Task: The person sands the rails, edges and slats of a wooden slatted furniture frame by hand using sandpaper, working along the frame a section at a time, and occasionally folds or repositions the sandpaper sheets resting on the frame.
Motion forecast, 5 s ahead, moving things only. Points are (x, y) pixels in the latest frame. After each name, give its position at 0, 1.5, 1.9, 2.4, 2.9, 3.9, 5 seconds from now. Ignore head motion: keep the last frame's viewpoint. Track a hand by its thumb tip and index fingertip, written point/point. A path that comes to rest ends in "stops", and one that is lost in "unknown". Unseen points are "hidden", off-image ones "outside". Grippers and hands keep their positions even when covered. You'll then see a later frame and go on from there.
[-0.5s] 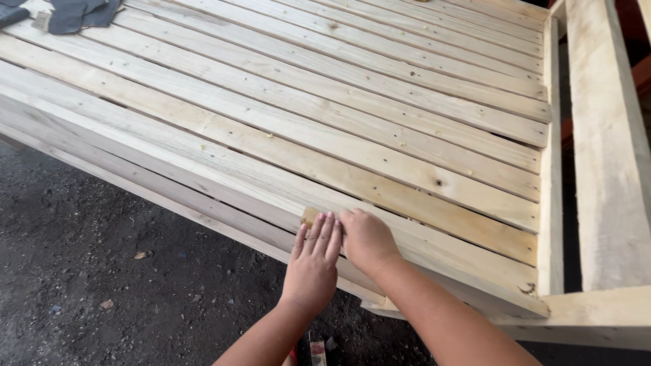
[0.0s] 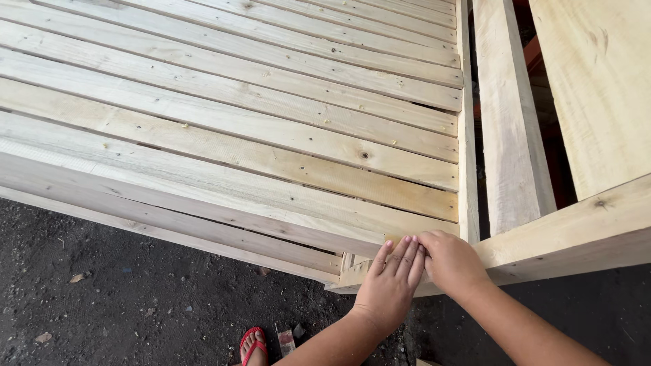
small tan sandpaper pad: (407, 243) (382, 242) (355, 241) (152, 194) (281, 216) (221, 202) (380, 236)
left hand: (409, 286)/(418, 246) (384, 278)/(399, 241) (351, 277)/(367, 242) (163, 237)/(162, 206) (286, 253)/(294, 218) (236, 218)/(252, 194) (403, 250)/(406, 226)
right hand: (423, 252)/(419, 242) (403, 243)/(401, 239) (369, 245)/(375, 248) (162, 209)/(170, 203) (298, 219)/(304, 219) (384, 295)/(393, 262) (428, 316)/(446, 286)

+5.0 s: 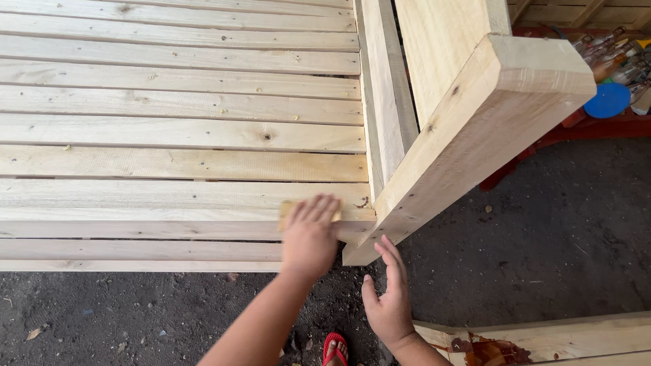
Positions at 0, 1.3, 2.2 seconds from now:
small tan sandpaper pad: (310, 212) (238, 214) (340, 211)
left hand: (334, 221)/(334, 197) (262, 210)/(259, 193) (363, 228)/(365, 200)
right hand: (368, 277)/(377, 245) (359, 272)/(371, 241) (343, 246)/(345, 229)

